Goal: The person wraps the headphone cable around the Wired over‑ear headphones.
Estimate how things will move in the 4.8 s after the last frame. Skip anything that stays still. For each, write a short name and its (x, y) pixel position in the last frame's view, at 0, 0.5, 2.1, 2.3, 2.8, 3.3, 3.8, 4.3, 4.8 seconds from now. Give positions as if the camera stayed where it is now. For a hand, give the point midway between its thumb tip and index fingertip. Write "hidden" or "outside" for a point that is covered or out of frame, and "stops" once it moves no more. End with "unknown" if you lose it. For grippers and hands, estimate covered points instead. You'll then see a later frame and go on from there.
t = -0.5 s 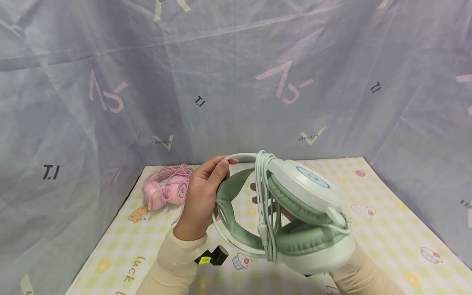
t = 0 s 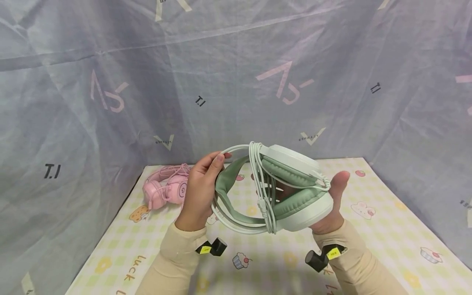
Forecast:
mint green over-ear headphones: (273, 188) (275, 185) (341, 176) (340, 176) (336, 173) (341, 173) stops
left hand: (227, 156) (228, 155) (231, 164) (230, 165) (232, 166) (235, 167) (228, 167) (162, 168) (154, 177)

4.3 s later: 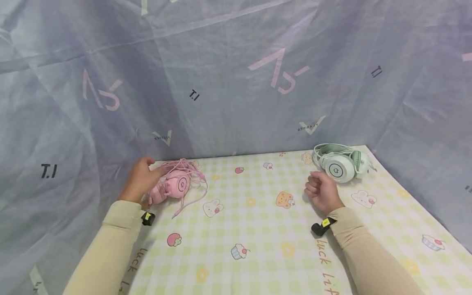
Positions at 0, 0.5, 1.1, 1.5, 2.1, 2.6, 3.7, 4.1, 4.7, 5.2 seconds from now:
pink over-ear headphones: (170, 181) (171, 181) (169, 179) (170, 162) (193, 146) (209, 143) (228, 158) (232, 167) (214, 161) hidden
left hand: (159, 164) (153, 173) (157, 180) (163, 171) (171, 153) (180, 148) (203, 146) (212, 156) (188, 147) unknown
right hand: (317, 178) (297, 187) (297, 187) (296, 187) (293, 186) (252, 161) (268, 153) (267, 155) (256, 203) unknown

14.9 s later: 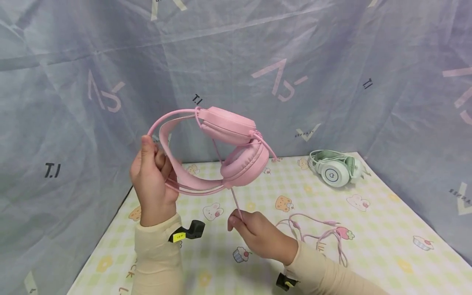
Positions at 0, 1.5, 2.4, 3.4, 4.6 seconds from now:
pink over-ear headphones: (214, 151) (225, 160) (237, 173) (245, 184) hidden
left hand: (151, 150) (190, 146) (206, 150) (216, 155) unknown
right hand: (230, 225) (251, 248) (272, 230) (283, 207) unknown

